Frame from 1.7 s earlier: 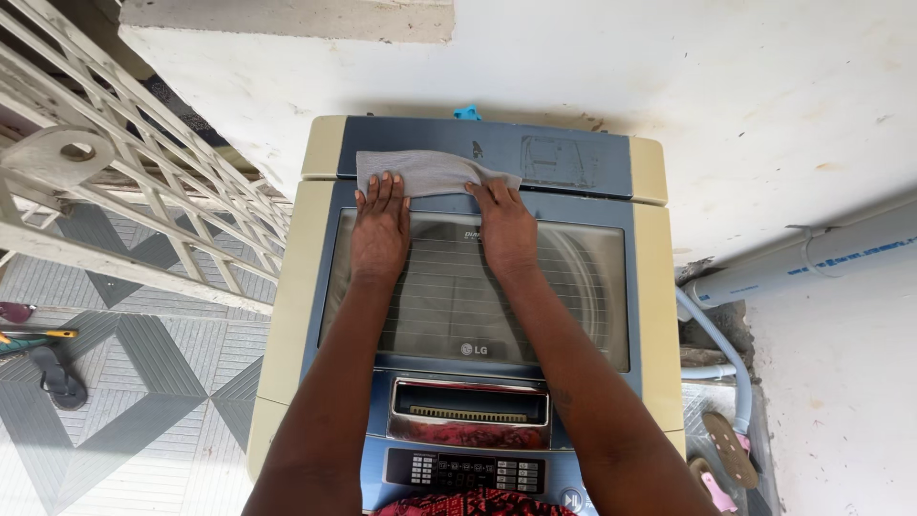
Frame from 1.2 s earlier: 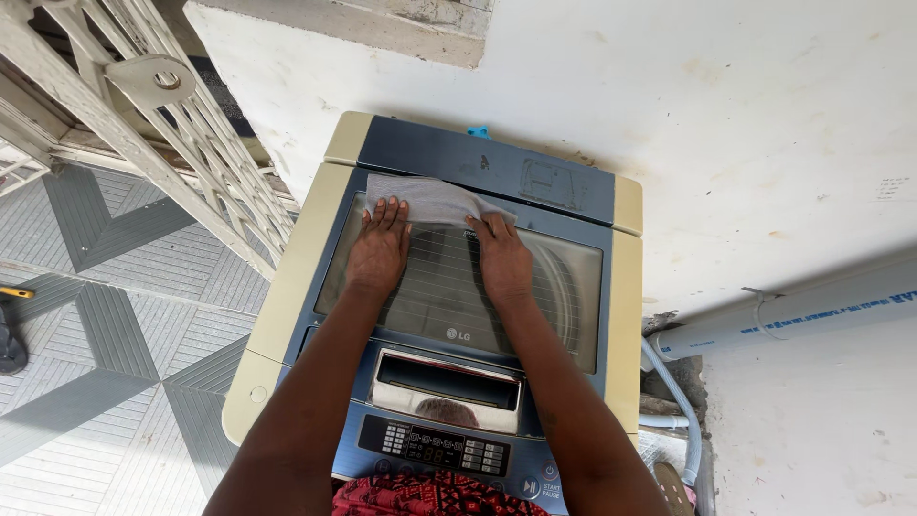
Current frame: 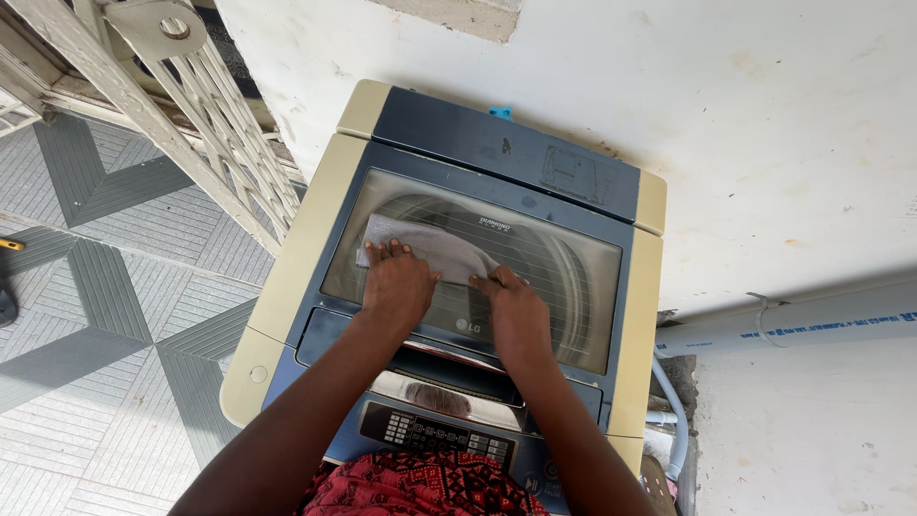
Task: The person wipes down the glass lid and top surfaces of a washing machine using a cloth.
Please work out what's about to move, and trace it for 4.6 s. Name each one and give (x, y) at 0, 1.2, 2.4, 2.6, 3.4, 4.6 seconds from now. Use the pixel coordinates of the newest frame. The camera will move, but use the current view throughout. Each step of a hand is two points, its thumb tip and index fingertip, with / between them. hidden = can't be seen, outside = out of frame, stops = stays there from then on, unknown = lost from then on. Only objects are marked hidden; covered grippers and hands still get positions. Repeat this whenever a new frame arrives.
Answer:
gray cleaning cloth: (433, 252) (510, 299) (501, 301) (498, 260) (481, 299) (454, 306)
left hand: (436, 277)/(408, 263) (497, 337)/(471, 309) (497, 350)/(466, 299) (500, 306)/(470, 261) (456, 326)/(437, 289) (447, 338)/(446, 292)
right hand: (495, 300)/(473, 279) (572, 345)/(549, 323) (553, 338)/(543, 330) (554, 295)/(544, 290) (523, 347)/(524, 320) (492, 353)/(483, 307)

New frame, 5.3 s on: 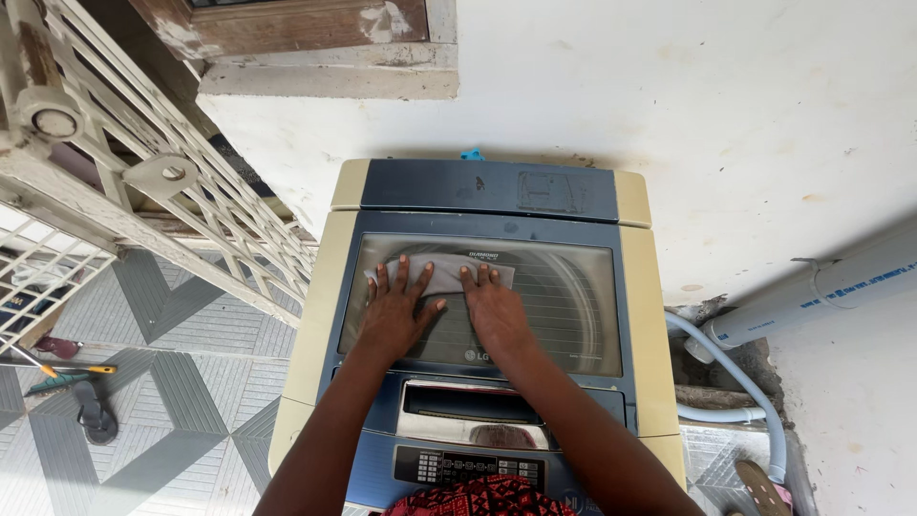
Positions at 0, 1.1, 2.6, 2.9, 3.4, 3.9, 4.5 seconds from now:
gray cleaning cloth: (444, 272) (454, 259) (463, 252) (446, 249) (462, 243) (484, 250) (455, 245)
left hand: (445, 305)/(431, 266) (456, 286)/(435, 257) (438, 261)/(434, 252) (417, 254)/(416, 245) (452, 256)/(439, 250) (476, 265)/(458, 249) (438, 247)/(433, 246)
right hand: (477, 294)/(468, 265) (465, 290)/(466, 261) (476, 264)/(478, 249) (461, 277)/(460, 252) (482, 266)/(487, 241) (503, 252)/(511, 251) (475, 252)/(478, 243)

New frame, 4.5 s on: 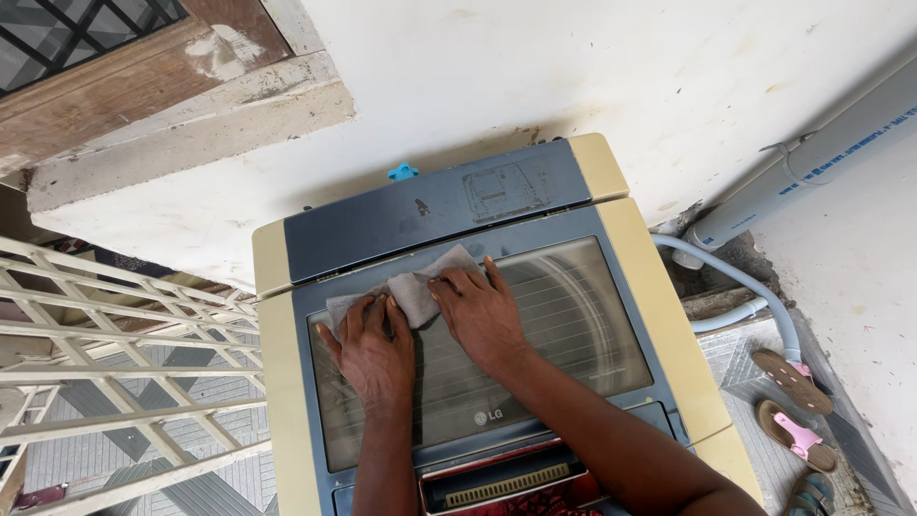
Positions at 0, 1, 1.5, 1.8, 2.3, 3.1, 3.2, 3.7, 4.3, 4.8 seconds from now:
gray cleaning cloth: (410, 295) (534, 292) (563, 398) (532, 339) (493, 330) (374, 328) (371, 329) (448, 429) (519, 397) (496, 441)
left hand: (390, 306)/(384, 303) (547, 355)/(515, 306) (587, 446)/(526, 395) (559, 389)/(499, 343) (508, 368)/(453, 326) (384, 360)/(332, 334) (383, 365)/(332, 335) (459, 468)/(403, 432) (465, 441)/(464, 414) (432, 488)/(429, 450)
right hand: (437, 298)/(436, 283) (591, 289)/(590, 272) (613, 401)/(633, 404) (578, 338)/(588, 323) (545, 363)/(543, 324) (438, 341)/(418, 315) (439, 343)/(419, 314) (535, 450)/(500, 411) (614, 414)/(590, 392) (572, 459)/(554, 444)

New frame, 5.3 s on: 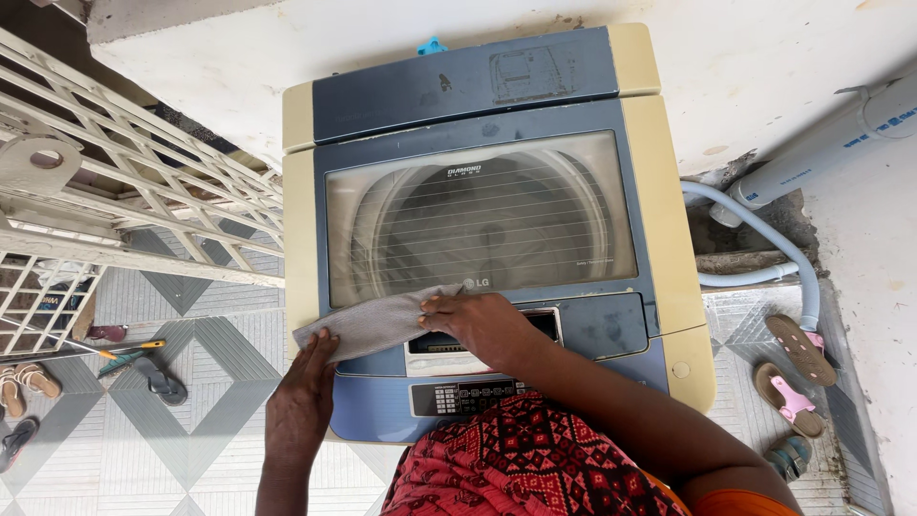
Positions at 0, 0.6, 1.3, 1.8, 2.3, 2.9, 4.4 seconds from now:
gray cleaning cloth: (377, 324) (587, 284) (380, 316) (410, 343) (404, 358) (438, 360) (381, 311)
left hand: (334, 361)/(333, 336) (497, 327)/(534, 283) (333, 355)/(337, 323) (363, 385)/(368, 357) (360, 390)/(367, 360) (423, 402)/(420, 360) (347, 358)/(350, 329)
right hand: (455, 332)/(427, 321) (650, 317)/(637, 299) (452, 329)/(429, 320) (542, 358)/(516, 341) (478, 347)/(473, 326) (520, 378)/(487, 359) (437, 320)/(423, 304)

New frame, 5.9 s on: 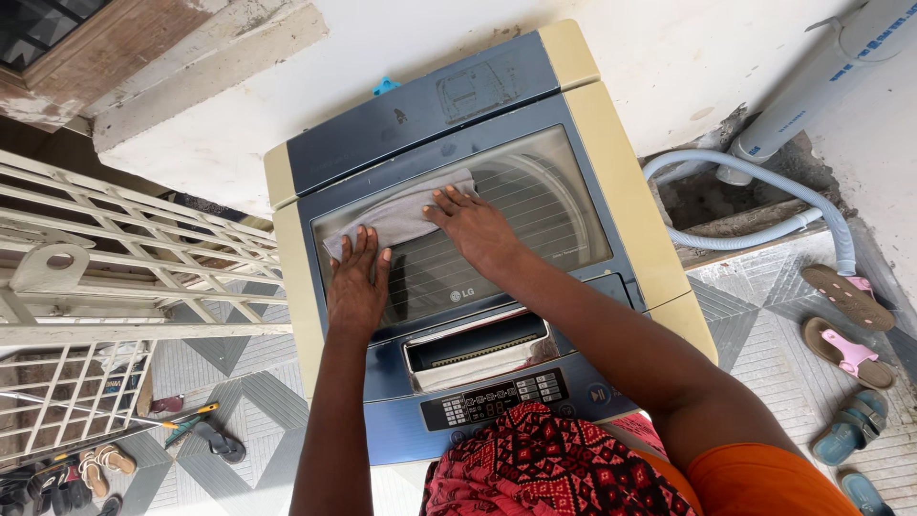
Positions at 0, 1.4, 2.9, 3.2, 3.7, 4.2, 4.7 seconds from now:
gray cleaning cloth: (401, 215) (491, 274) (490, 162) (489, 228) (433, 198) (440, 255) (399, 247)
left hand: (390, 254)/(371, 232) (481, 317)/(449, 280) (498, 216)/(462, 176) (483, 267)/(452, 228) (433, 234)/(400, 209) (435, 288)/(399, 259) (395, 277)/(366, 258)
right hand: (455, 228)/(429, 210) (547, 294)/(523, 266) (535, 170)/(525, 140) (525, 246)/(526, 229) (465, 214)/(467, 199) (470, 276)/(471, 255) (428, 264)/(428, 252)

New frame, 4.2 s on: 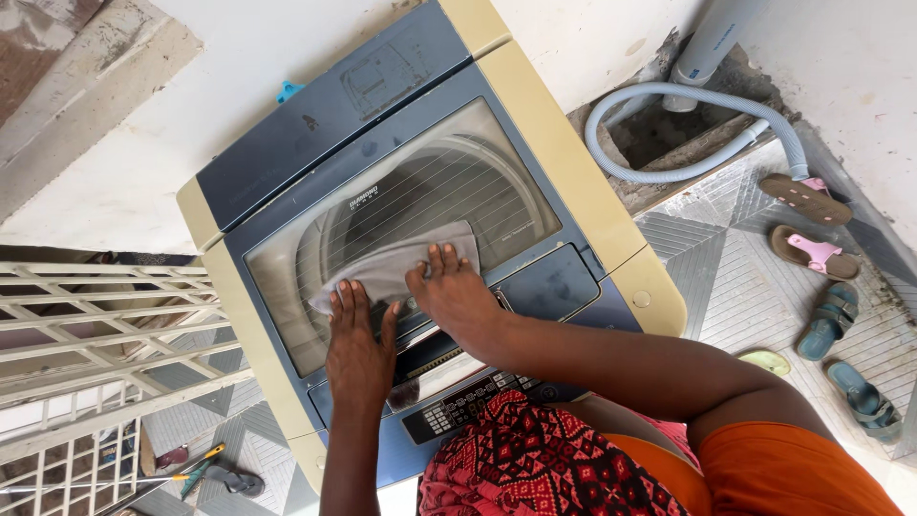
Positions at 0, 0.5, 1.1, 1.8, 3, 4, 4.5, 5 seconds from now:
gray cleaning cloth: (394, 267) (349, 265) (360, 288) (385, 287) (344, 212) (339, 215) (323, 208) (358, 185)
left hand: (395, 303)/(351, 280) (351, 299)/(316, 284) (365, 330)/(327, 313) (380, 314)/(346, 303) (321, 232)/(311, 239) (306, 232)/(296, 229) (311, 221)/(283, 202) (361, 223)/(334, 199)
right hand: (431, 283)/(427, 260) (384, 278)/(382, 264) (407, 293)/(393, 271) (435, 311)/(420, 285) (387, 215)/(375, 199) (364, 189)/(368, 177) (360, 215)/(348, 196) (393, 184)/(394, 145)

